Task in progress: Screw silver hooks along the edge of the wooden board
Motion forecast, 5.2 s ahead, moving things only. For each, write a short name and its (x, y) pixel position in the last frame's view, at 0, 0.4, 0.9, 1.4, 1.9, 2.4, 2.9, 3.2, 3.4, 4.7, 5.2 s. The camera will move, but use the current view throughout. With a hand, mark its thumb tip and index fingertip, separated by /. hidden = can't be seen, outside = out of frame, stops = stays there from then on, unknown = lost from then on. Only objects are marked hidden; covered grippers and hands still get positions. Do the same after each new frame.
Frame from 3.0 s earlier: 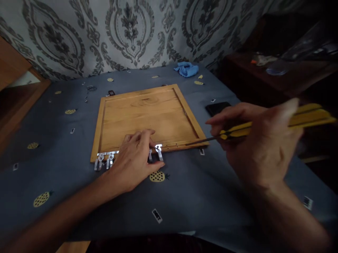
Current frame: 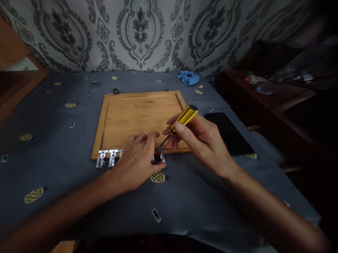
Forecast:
yellow and black screwdriver: (178, 125) (174, 123) (175, 127) (184, 125) (182, 127) (182, 127) (180, 131) (179, 130) (179, 128) (187, 118) (179, 123)
right hand: (173, 125)/(169, 129) (159, 130)/(169, 127) (163, 131)/(172, 131) (173, 123)/(179, 128) (172, 126)/(179, 131) (171, 126)/(178, 132) (165, 136)/(175, 138) (163, 135)/(175, 136) (165, 134)/(172, 129) (176, 114)/(188, 120) (168, 122)/(180, 126)

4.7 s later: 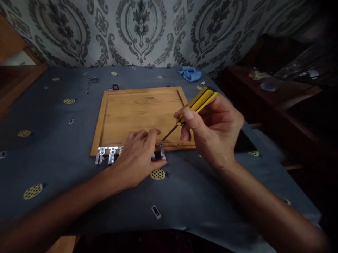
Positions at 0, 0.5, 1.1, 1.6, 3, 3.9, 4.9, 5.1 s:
yellow and black screwdriver: (190, 113) (181, 119) (170, 121) (173, 121) (177, 121) (174, 119) (180, 121) (179, 121)
right hand: (178, 109)/(191, 116) (169, 117)/(182, 122) (163, 130)/(170, 122) (164, 125)/(163, 120) (169, 123)/(170, 121) (162, 125)/(179, 122) (166, 125)/(185, 121) (166, 130)/(176, 120)

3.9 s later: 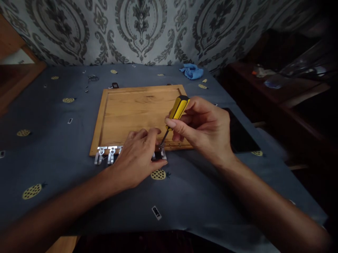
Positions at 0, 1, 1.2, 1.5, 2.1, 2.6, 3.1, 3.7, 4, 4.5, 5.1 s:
yellow and black screwdriver: (175, 118) (181, 120) (180, 121) (179, 121) (180, 119) (182, 121) (186, 118) (183, 121) (183, 124) (182, 120) (177, 117)
right hand: (163, 124)/(180, 121) (166, 124)/(187, 120) (166, 129)/(177, 119) (165, 132)/(177, 127) (169, 122)/(172, 112) (166, 128)/(182, 123) (171, 123)/(182, 123) (168, 127)/(182, 129) (169, 133)/(174, 124) (167, 126)/(179, 123) (168, 120)/(172, 118)

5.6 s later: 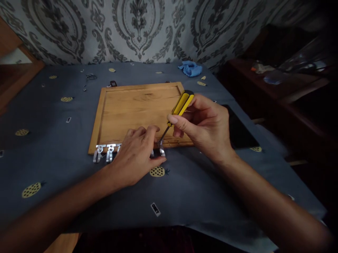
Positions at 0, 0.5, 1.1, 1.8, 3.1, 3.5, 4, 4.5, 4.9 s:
yellow and black screwdriver: (177, 115) (182, 113) (177, 116) (180, 115) (179, 117) (179, 116) (184, 115) (178, 119) (178, 119)
right hand: (163, 122)/(176, 117) (167, 118)/(187, 116) (163, 124)/(178, 117) (166, 119)/(182, 117) (171, 119)/(170, 112) (164, 118)/(178, 118) (170, 117)/(184, 120) (162, 125)/(176, 123) (165, 127)/(172, 123)

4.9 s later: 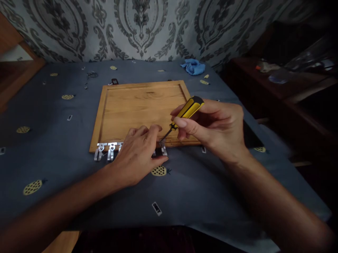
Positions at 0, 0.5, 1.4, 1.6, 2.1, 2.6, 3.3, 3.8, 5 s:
yellow and black screwdriver: (183, 117) (200, 108) (184, 117) (184, 117) (178, 111) (190, 113) (185, 119) (181, 119) (185, 117)
right hand: (170, 126)/(177, 122) (182, 108)/(195, 113) (172, 120)/(175, 114) (176, 117)/(174, 112) (168, 106)/(172, 108) (176, 113)/(183, 114) (168, 125)/(178, 121) (172, 126)/(175, 119) (170, 124)/(189, 121)

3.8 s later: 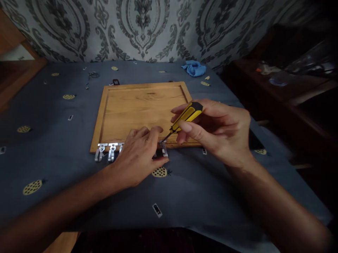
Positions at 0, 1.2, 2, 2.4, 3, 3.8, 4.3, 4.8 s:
yellow and black screwdriver: (183, 120) (187, 119) (182, 120) (184, 119) (193, 116) (184, 119) (185, 119) (200, 114)
right hand: (174, 127)/(176, 121) (172, 125)/(190, 123) (174, 131)/(179, 119) (170, 128)/(193, 124) (177, 119)/(203, 120) (174, 126)/(179, 116) (170, 127)/(190, 125) (187, 113)/(208, 119)

